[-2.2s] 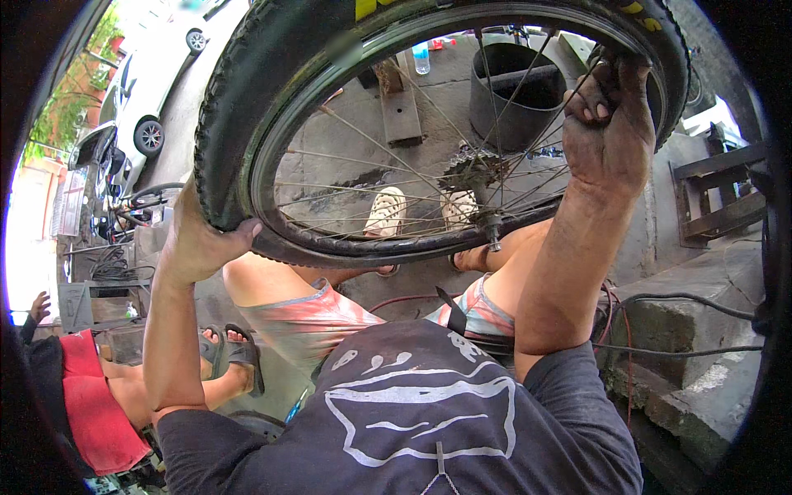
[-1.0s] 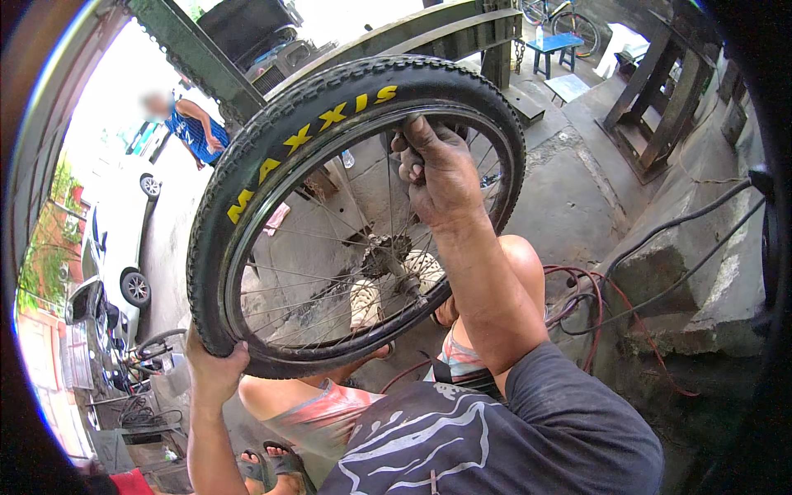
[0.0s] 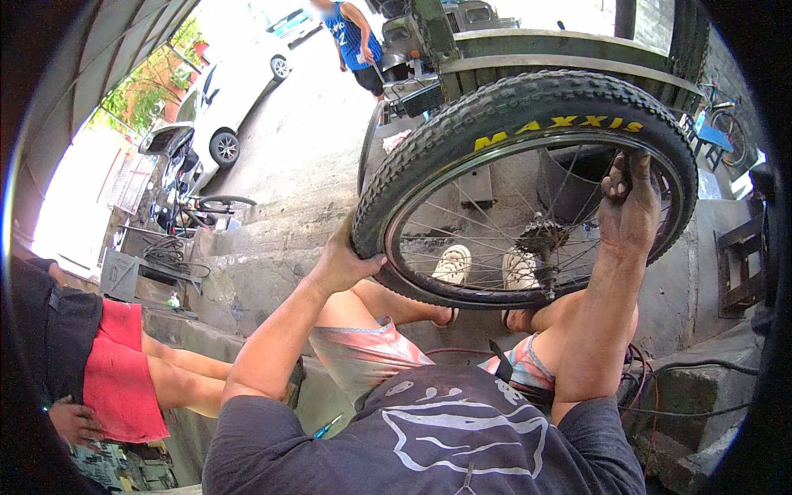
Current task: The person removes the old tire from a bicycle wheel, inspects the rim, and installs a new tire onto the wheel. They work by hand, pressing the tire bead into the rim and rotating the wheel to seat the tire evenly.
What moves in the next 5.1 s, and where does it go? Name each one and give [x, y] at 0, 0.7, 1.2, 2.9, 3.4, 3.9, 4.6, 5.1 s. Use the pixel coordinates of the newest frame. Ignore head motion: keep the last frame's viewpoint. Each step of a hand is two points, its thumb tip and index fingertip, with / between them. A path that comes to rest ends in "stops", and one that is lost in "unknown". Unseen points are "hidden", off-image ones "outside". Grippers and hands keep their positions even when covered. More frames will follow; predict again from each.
bicycle wheel with black Maxxis tire: [526, 200] [509, 204] [500, 197] [485, 165] [497, 160] [509, 169] [498, 181] [465, 190]
left hand: [385, 254]/[370, 206] [371, 264]/[358, 223] [371, 239]/[357, 197] [350, 208]/[341, 182] [358, 209]/[348, 177] [437, 141]/[448, 84] [423, 160]/[425, 134] [432, 175]/[419, 145]
right hand: [644, 157]/[630, 145] [641, 147]/[625, 138] [637, 150]/[623, 142] [530, 103]/[524, 112] [518, 100]/[507, 99] [437, 150]/[442, 131] [431, 159]/[430, 146] [423, 173]/[428, 171]

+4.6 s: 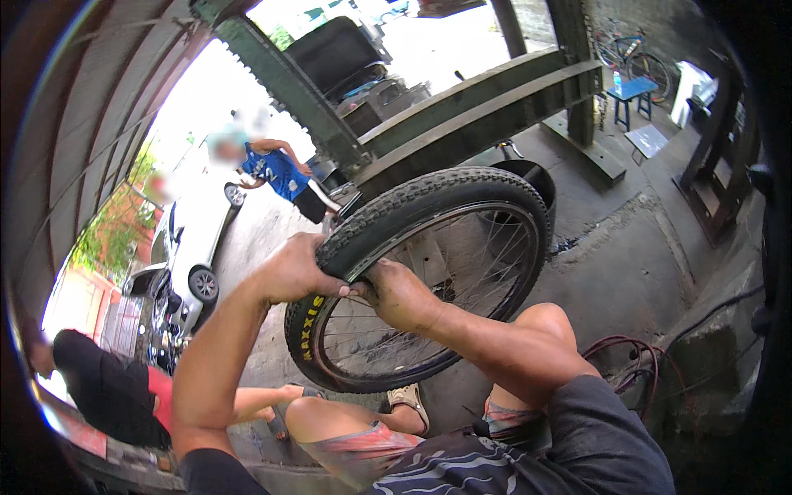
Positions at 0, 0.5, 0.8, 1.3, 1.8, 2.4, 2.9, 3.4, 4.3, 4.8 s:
bicycle wheel with black Maxxis tire: [421, 282] [395, 301] [389, 309] [406, 301] [402, 303] [402, 309] [397, 326] [401, 325] [402, 316] [387, 310]
left hand: [346, 294]/[344, 267] [359, 302]/[344, 277] [360, 298]/[339, 281] [350, 307]/[340, 278] [358, 282]/[344, 247] [353, 299]/[339, 284] [392, 276]/[377, 256] [394, 268]/[377, 251] [394, 273]/[373, 252] [389, 238]/[376, 230]
right hand: [358, 286]/[354, 273] [357, 298]/[363, 292] [360, 289]/[354, 275] [361, 303]/[356, 285] [347, 317]/[349, 291] [346, 325]/[350, 309] [361, 310]/[363, 298] [365, 304]/[355, 291] [353, 307]/[357, 294] [357, 283]/[351, 269]

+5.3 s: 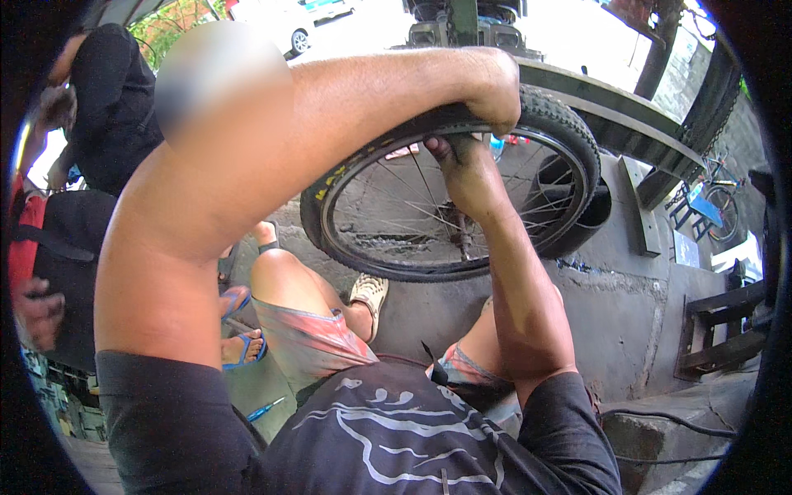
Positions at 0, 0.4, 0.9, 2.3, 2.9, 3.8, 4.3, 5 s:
bicycle wheel with black Maxxis tire: [450, 192] [466, 190] [465, 189] [463, 185] [438, 191] [442, 193] [449, 173] [449, 198]
left hand: [496, 131]/[486, 106] [488, 135]/[493, 91] [476, 137]/[474, 95] [409, 151]/[404, 108] [418, 237]/[400, 237] [411, 224]/[415, 222] [412, 211]/[419, 210] [409, 228]/[414, 229]
right hand: [430, 139]/[432, 130] [431, 142]/[432, 135] [408, 150]/[408, 140] [412, 147]/[415, 134] [414, 148]/[421, 139] [474, 225]/[476, 221] [533, 210]/[506, 202] [499, 225]/[491, 231]

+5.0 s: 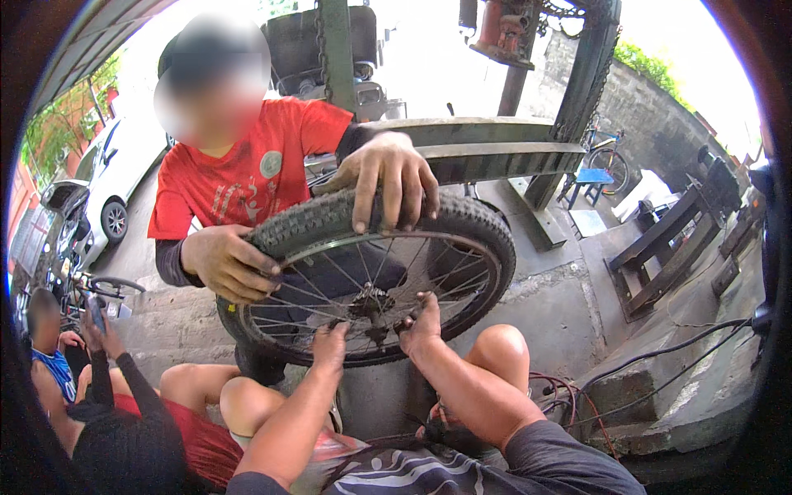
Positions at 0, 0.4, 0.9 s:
left hand: [340, 322]/[343, 320] [340, 309]/[352, 312] [349, 318]/[353, 306]
right hand: [422, 291]/[416, 299] [418, 278]/[414, 287] [411, 279]/[407, 285]

